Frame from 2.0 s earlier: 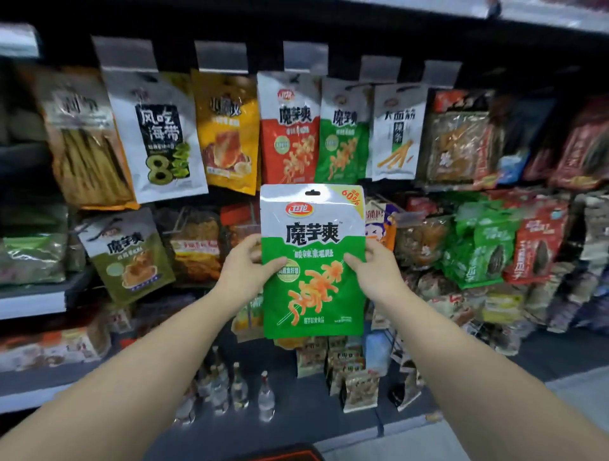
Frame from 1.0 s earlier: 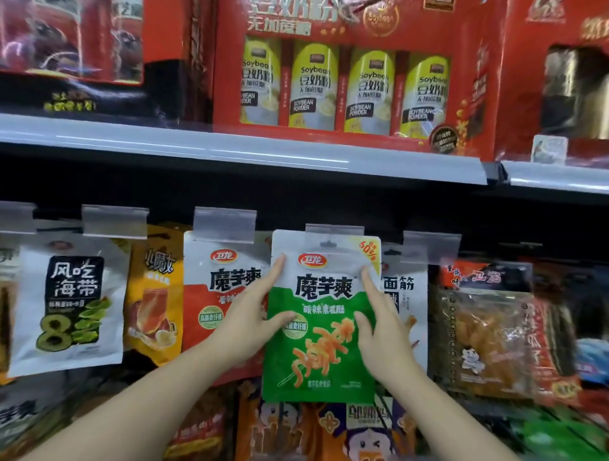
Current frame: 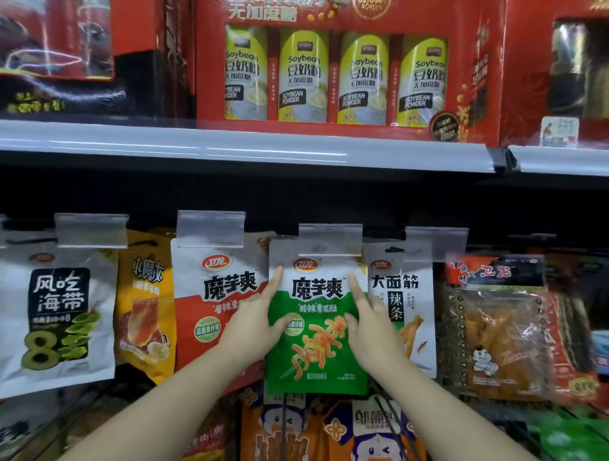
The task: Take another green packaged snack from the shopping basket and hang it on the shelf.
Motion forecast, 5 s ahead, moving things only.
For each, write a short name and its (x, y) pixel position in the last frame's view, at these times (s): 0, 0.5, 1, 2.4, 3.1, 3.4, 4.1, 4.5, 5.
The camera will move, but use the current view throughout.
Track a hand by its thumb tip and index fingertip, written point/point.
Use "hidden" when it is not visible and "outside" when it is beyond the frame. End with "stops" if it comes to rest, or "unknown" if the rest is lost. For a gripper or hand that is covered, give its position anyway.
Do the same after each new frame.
left hand: (293, 316)/(278, 261) (268, 347)/(263, 316) outside outside outside outside outside outside outside
right hand: (347, 309)/(355, 269) (336, 357)/(340, 320) outside outside outside outside outside outside outside

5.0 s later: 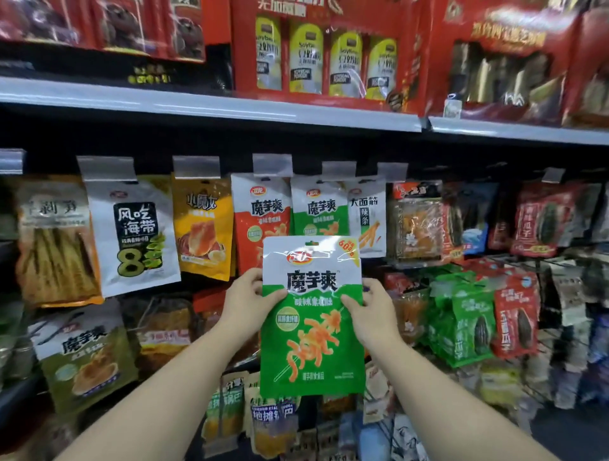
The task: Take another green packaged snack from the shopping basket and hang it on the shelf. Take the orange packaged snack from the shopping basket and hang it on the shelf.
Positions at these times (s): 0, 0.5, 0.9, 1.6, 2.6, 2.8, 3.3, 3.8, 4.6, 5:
green and white konjac snack pouch: (312, 316) (337, 237) (340, 219) (330, 221) (320, 217) stops
left hand: (286, 290)/(275, 277) (314, 228)/(303, 198) (316, 208)/(304, 176) (310, 210)/(296, 183) (281, 258)/(272, 245) (255, 311)/(248, 296) outside outside outside outside
right hand: (342, 294)/(351, 281) (352, 229)/(353, 197) (354, 213)/(358, 184) (344, 216)/(344, 188) (328, 265)/(326, 244) (314, 311)/(313, 292) outside outside outside outside

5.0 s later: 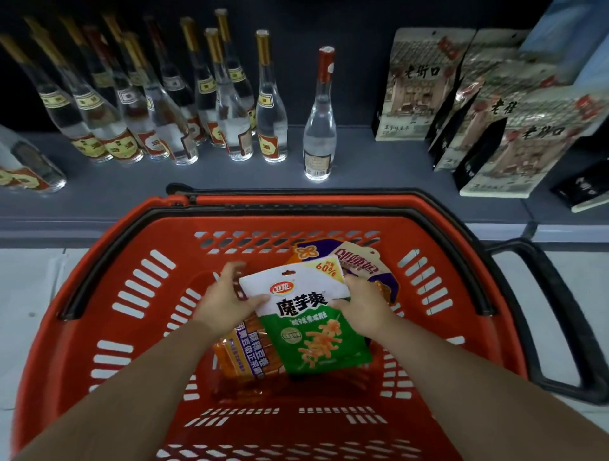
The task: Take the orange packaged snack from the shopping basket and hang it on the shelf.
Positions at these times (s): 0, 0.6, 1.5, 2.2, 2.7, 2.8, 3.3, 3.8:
green and white konjac snack pouch: (306, 316) (352, 250) hidden hidden hidden hidden hidden hidden
left hand: (269, 297)/(247, 267) (289, 239)/(287, 232) unknown
right hand: (329, 297)/(332, 285) (375, 252)/(374, 252) unknown

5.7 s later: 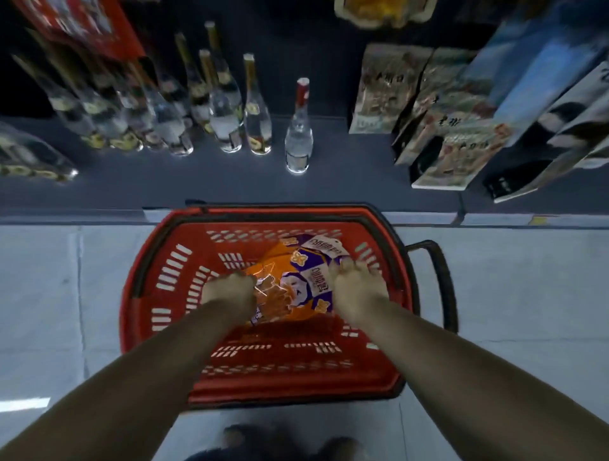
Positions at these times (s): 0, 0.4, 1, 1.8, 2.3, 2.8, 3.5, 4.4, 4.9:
orange and purple snack pouch: (281, 295) (285, 294) (279, 282) (281, 241) (325, 148) outside hidden hidden outside
left hand: (253, 293)/(253, 281) (292, 266)/(297, 243) (268, 250)/(265, 239) (242, 218)/(249, 211) (263, 82)/(271, 69) unknown
right hand: (339, 296)/(333, 260) (334, 291)/(331, 265) (323, 278)/(332, 249) (321, 223)/(318, 222) (421, 83)/(410, 86) unknown

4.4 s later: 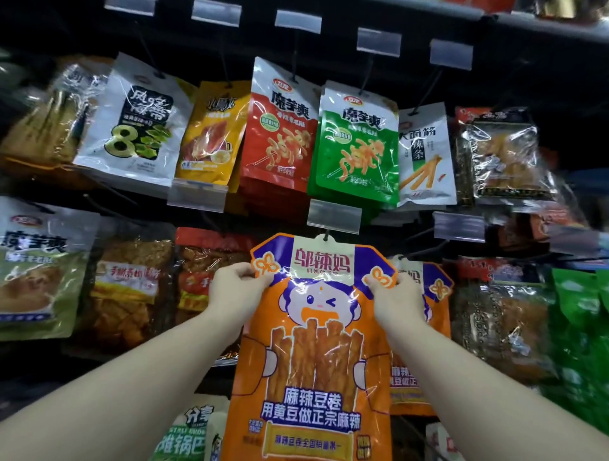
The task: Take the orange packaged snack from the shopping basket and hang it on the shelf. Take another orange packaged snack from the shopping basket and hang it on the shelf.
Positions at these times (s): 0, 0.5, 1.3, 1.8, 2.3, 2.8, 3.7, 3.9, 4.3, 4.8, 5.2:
orange and purple snack pouch: (317, 350) (311, 346) (300, 325) (307, 278) stops
left hand: (271, 266)/(267, 267) (273, 270)/(264, 270) (270, 312)/(252, 281) (215, 359)/(216, 344) outside outside unknown
right hand: (370, 271)/(383, 277) (358, 278)/(370, 279) (342, 312)/(365, 292) (296, 367)/(309, 339) outside outside unknown

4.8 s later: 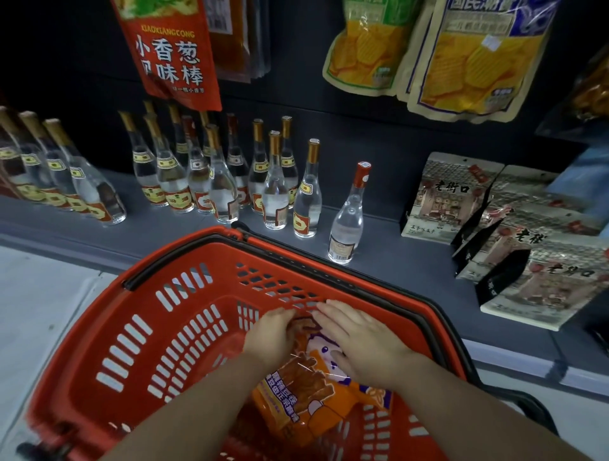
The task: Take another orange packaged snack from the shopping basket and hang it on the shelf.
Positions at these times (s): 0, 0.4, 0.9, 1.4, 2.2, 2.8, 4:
orange and purple snack pouch: (319, 382) (260, 375) (253, 318) (361, 141) hidden hidden hidden
left hand: (296, 319)/(299, 310) (229, 331)/(237, 321) (232, 274)/(235, 288) (261, 131)/(259, 128) unknown
right hand: (332, 365)/(318, 318) (322, 360)/(321, 305) (328, 298)/(328, 312) (428, 146)/(423, 144) unknown

